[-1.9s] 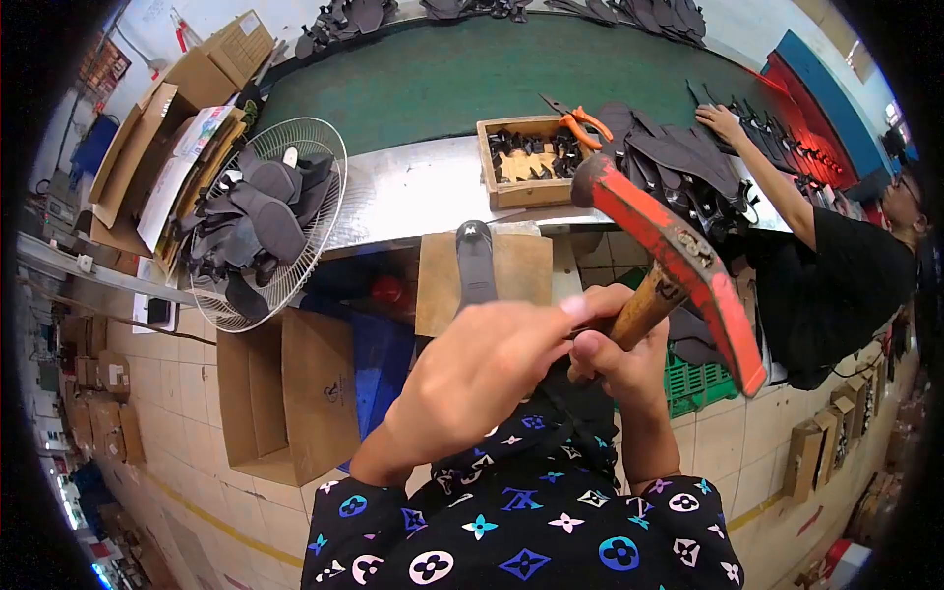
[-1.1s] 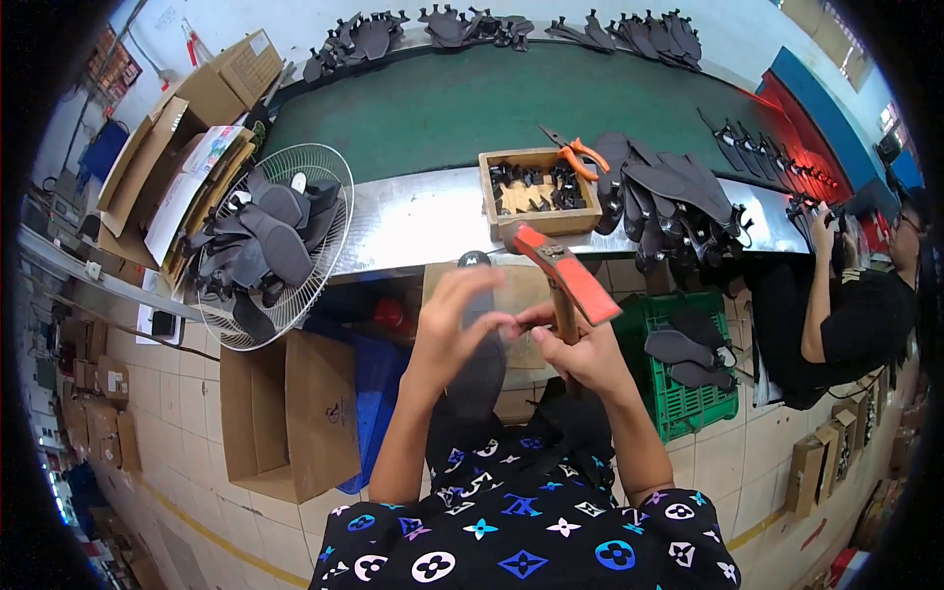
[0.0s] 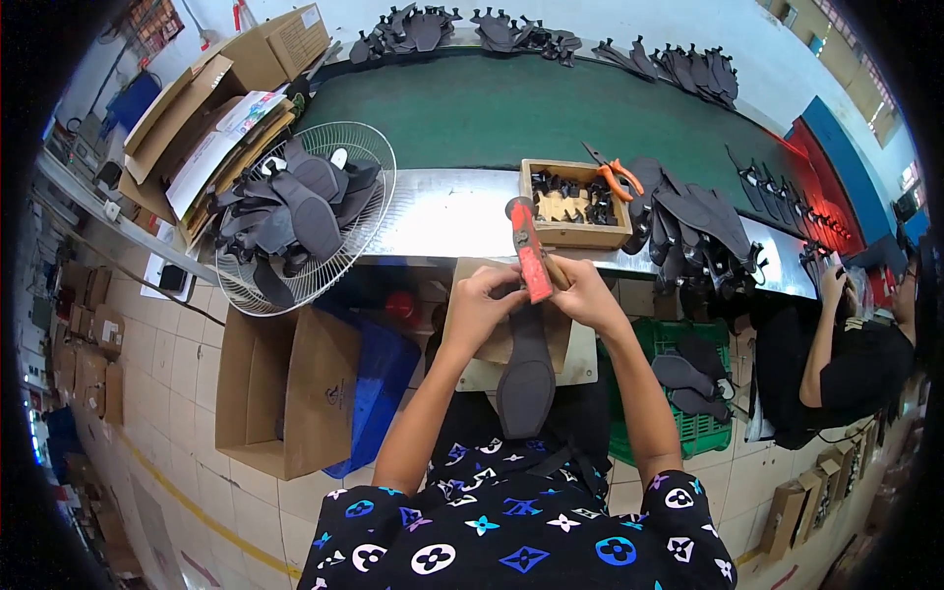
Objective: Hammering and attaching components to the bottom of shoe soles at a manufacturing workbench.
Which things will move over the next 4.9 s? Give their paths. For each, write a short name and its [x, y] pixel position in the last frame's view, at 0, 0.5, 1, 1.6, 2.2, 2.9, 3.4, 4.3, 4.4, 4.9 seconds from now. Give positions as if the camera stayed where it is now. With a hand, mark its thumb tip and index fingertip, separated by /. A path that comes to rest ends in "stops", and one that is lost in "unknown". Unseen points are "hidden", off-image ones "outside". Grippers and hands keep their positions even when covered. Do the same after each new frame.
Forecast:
red-headed hammer with wooden handle: [543, 264] [574, 268] [649, 305] [582, 318] [531, 331] [531, 331] [531, 331] [518, 337] [525, 343] [591, 295]
black heeled shoe sole: [527, 354] [527, 357] [524, 355] [524, 359] [497, 463] [477, 499] [532, 460] [292, 171] stops
small black heel tip: [526, 280] [526, 283] [522, 284] [533, 334] [550, 420] [563, 467] hidden hidden hidden hidden
left hand: [522, 294]/[516, 275] [529, 296]/[528, 278] [527, 307]/[515, 259] [520, 312]/[516, 282] [543, 440]/[559, 439] [540, 498]/[548, 491] [548, 405]/[546, 404] [454, 292]/[484, 293] [459, 301]/[484, 297] [453, 295]/[465, 292]
right hand: [535, 287]/[534, 272] [573, 303]/[577, 271] [614, 360]/[623, 305] [584, 336]/[581, 303] [571, 443]/[547, 405] [561, 473]/[538, 448] [558, 396]/[533, 372] [556, 376]/[575, 322] [566, 376]/[583, 329] [609, 331]/[620, 331]

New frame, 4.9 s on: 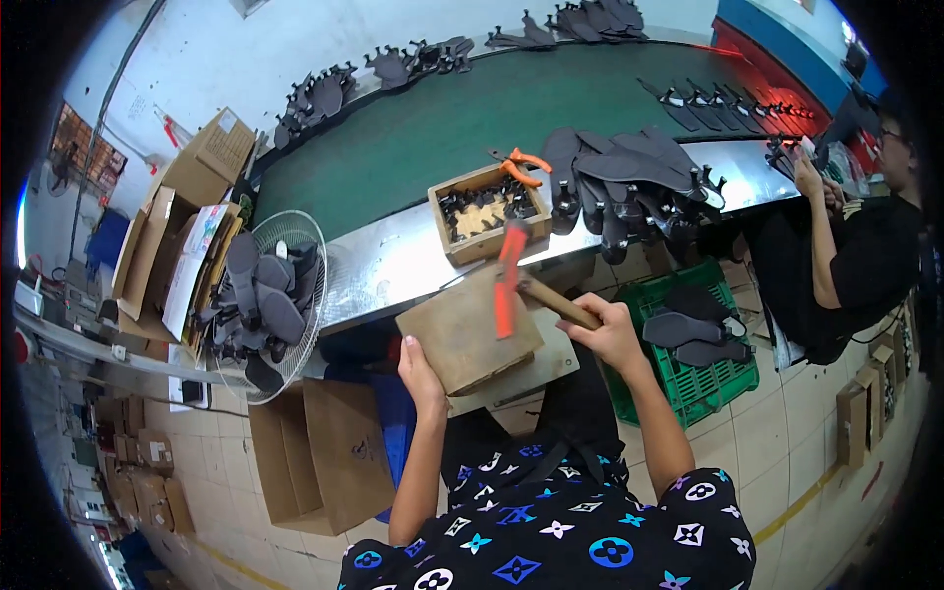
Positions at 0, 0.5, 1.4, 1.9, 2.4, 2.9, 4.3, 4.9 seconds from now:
red-headed hammer with wooden handle: [538, 292] [698, 345] [702, 363] [674, 348] [639, 289] [585, 312] [469, 296] [518, 268]
black heeled shoe sole: hidden hidden [477, 355] [477, 362] [477, 362] [477, 362] [508, 376] [508, 374]
small black heel tip: hidden hidden hidden hidden [507, 285] [492, 370] hidden [475, 306]
left hand: [409, 338]/[424, 329] [622, 206]/[594, 176] [452, 292]/[452, 275] [492, 215]/[496, 213] [488, 286]/[491, 271] [453, 342]/[410, 299] [477, 319]/[464, 306] [475, 317]/[471, 301]
right hand: [560, 324]/[574, 318] [665, 356]/[659, 383] [643, 368]/[641, 384] [640, 342]/[628, 346] [559, 317]/[548, 294] [496, 382]/[493, 362] [484, 312]/[482, 297] [507, 334]/[508, 314]

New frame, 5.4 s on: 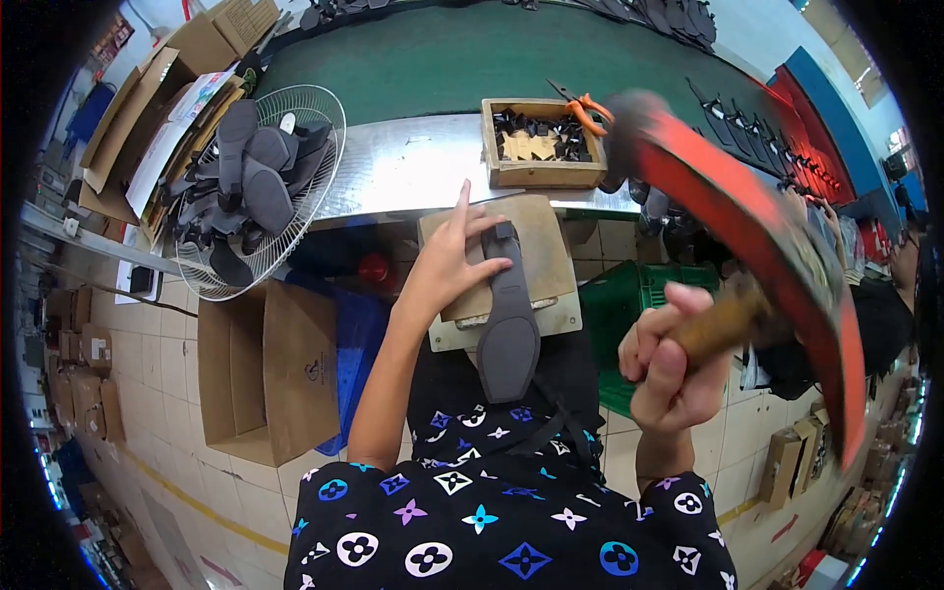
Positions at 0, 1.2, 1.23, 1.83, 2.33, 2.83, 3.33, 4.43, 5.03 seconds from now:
red-headed hammer with wooden handle: [745, 302] [504, 288] [504, 288] [504, 288] [504, 288] [504, 288] [504, 288] [504, 288] [531, 310]
black heeled shoe sole: [509, 313] [516, 480] [516, 484] [525, 511] [541, 471] [660, 347] [728, 161] hidden hidden
black heeled shoe sole: [676, 156] [676, 156] [676, 156] [676, 156] [676, 156] [676, 156] [676, 156] [684, 82] [487, 285]
small black heel tip: [503, 232] [557, 399] [560, 406] [564, 423] hidden hidden hidden hidden hidden
left hand: [508, 259]/[469, 182] [534, 421]/[555, 429] [536, 432]/[558, 439] [528, 470]/[535, 456] [556, 407]/[564, 389] [666, 326]/[643, 217] [617, 275]/[588, 214] [441, 144]/[425, 38] [470, 239]/[454, 213]
right hand: [613, 325]/[626, 276] [566, 413]/[540, 381] [571, 422]/[547, 392] [569, 438]/[536, 396] [572, 375]/[554, 367] [674, 352]/[678, 333] [751, 176]/[759, 174] [720, 95]/[721, 85] [569, 325]/[583, 315]

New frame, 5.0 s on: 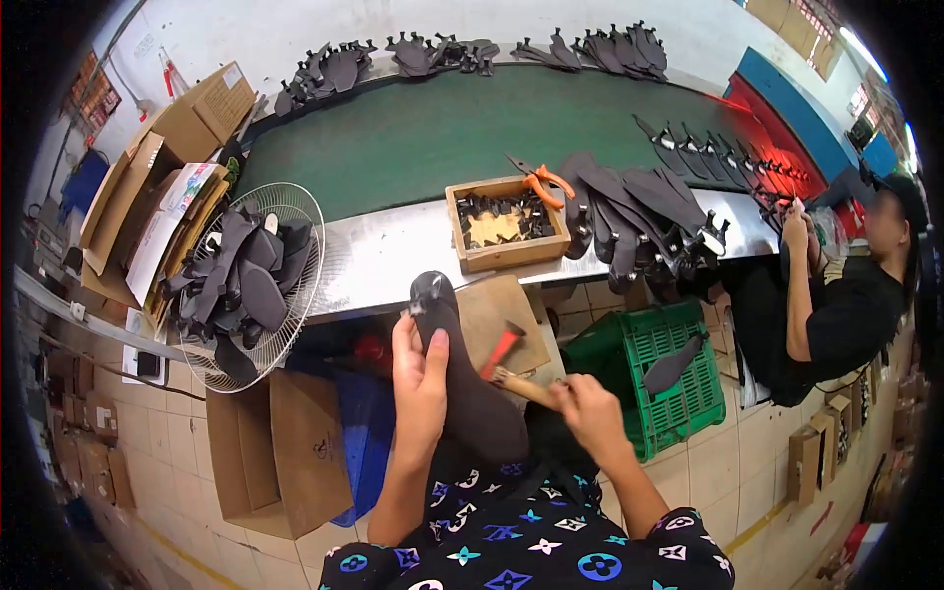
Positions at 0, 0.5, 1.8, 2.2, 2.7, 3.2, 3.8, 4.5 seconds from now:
red-headed hammer with wooden handle: [516, 383] [665, 459] [630, 311] [620, 306] [534, 236] [463, 269] [464, 274] [592, 292]
black heeled shoe sole: [465, 376] [506, 370] stops
small black heel tip: hidden hidden [527, 382] [515, 347] [497, 285] hidden hidden [474, 293]
left hand: [446, 334]/[431, 309] [509, 233]/[503, 212] [504, 383]/[508, 376] [494, 347]/[510, 340] [479, 312]/[463, 289] [475, 306]/[465, 291] [473, 302]/[469, 284] [477, 313]/[459, 273]
right hand: [554, 392]/[566, 381] [658, 478]/[636, 497] [542, 398]/[535, 360] [522, 364]/[529, 341] [512, 291]/[507, 285] [484, 296]/[480, 287] [486, 301]/[480, 283] [580, 358]/[589, 300]

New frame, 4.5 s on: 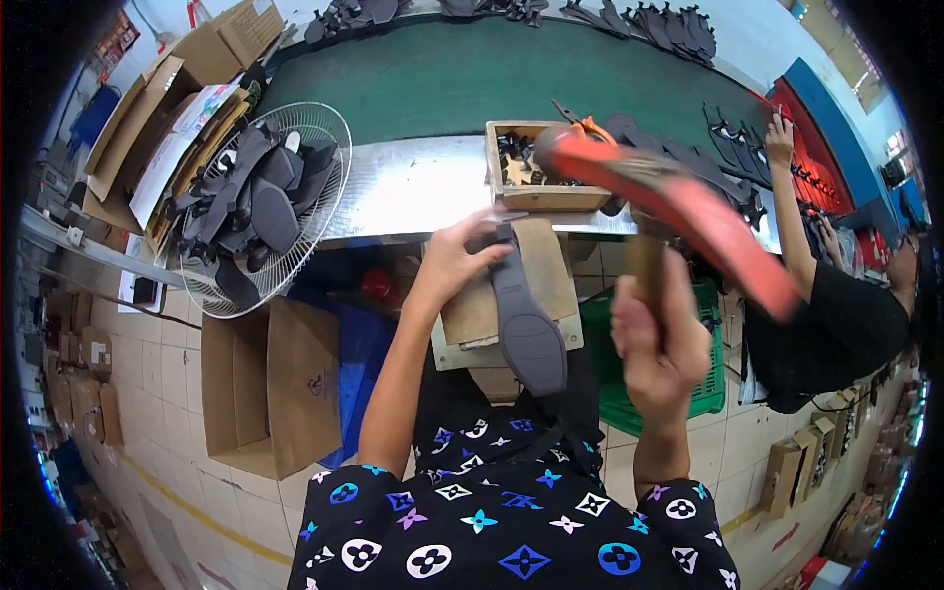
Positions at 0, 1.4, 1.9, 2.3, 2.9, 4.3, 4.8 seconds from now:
red-headed hammer with wooden handle: [652, 236] [515, 303] stops
black heeled shoe sole: [522, 310] [527, 493] [509, 538] [498, 546] [523, 493] [554, 495] [556, 453]
small black heel tip: [503, 232] [582, 428] [589, 496] [572, 491] [562, 414] [592, 419] [585, 327]
left hand: [504, 252]/[490, 209] [560, 458]/[572, 466] [541, 520]/[558, 513] [533, 522]/[541, 509] [552, 441]/[578, 455] [581, 447]/[598, 468] [567, 404]/[579, 396]
right hand: [624, 306]/[642, 246] [590, 445]/[564, 404] [580, 511]/[570, 468] [572, 528]/[545, 464] [602, 403]/[537, 412] [634, 414]/[570, 416] [564, 388]/[549, 383]

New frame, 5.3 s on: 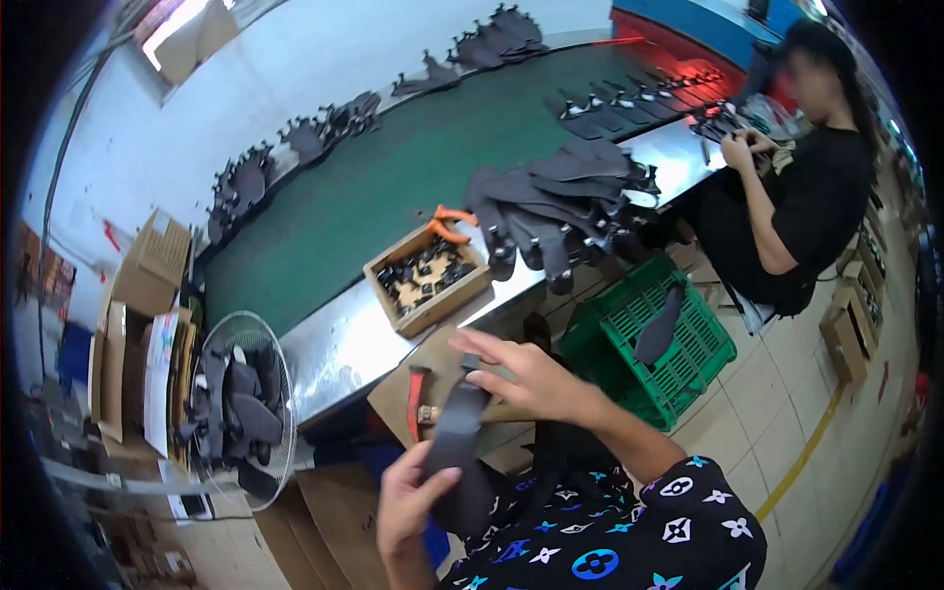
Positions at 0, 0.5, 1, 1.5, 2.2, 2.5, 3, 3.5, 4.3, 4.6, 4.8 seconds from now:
red-headed hammer with wooden handle: [431, 414] [431, 414] [431, 414] [431, 414] [431, 414] [544, 399] [646, 385] [643, 352] [539, 337] [453, 315] [431, 323]
black heeled shoe sole: [459, 440] [528, 149] [590, 165] [563, 160] [553, 153] stops
black heeled shoe sole: hidden hidden hidden hidden [290, 396] [438, 426] [441, 424] [441, 424] [441, 424] [449, 413] [467, 413]
black shoe sole with white label: hidden hidden hidden hidden [277, 390] [232, 417] stops
small black heel tip: hidden hidden hidden hidden hidden hidden hidden hidden [467, 392] [426, 359] [412, 351]
left hand: [457, 474]/[449, 441] [275, 417]/[225, 412] [224, 419]/[198, 401] [264, 377]/[246, 344] [309, 412]/[257, 400] [410, 394]/[376, 379] [418, 270]/[413, 262] [428, 256]/[421, 250] [463, 409]/[453, 403] [399, 359]/[381, 354] [427, 363]/[414, 353]
right hand: [478, 372]/[461, 337] [545, 150]/[549, 134] [613, 173]/[632, 179] [594, 159]/[609, 168] [420, 437]/[408, 358] [571, 416]/[570, 400] [605, 410]/[599, 387] [590, 371]/[578, 354] [474, 401]/[471, 375] [439, 369]/[438, 356] [423, 350]/[424, 337]

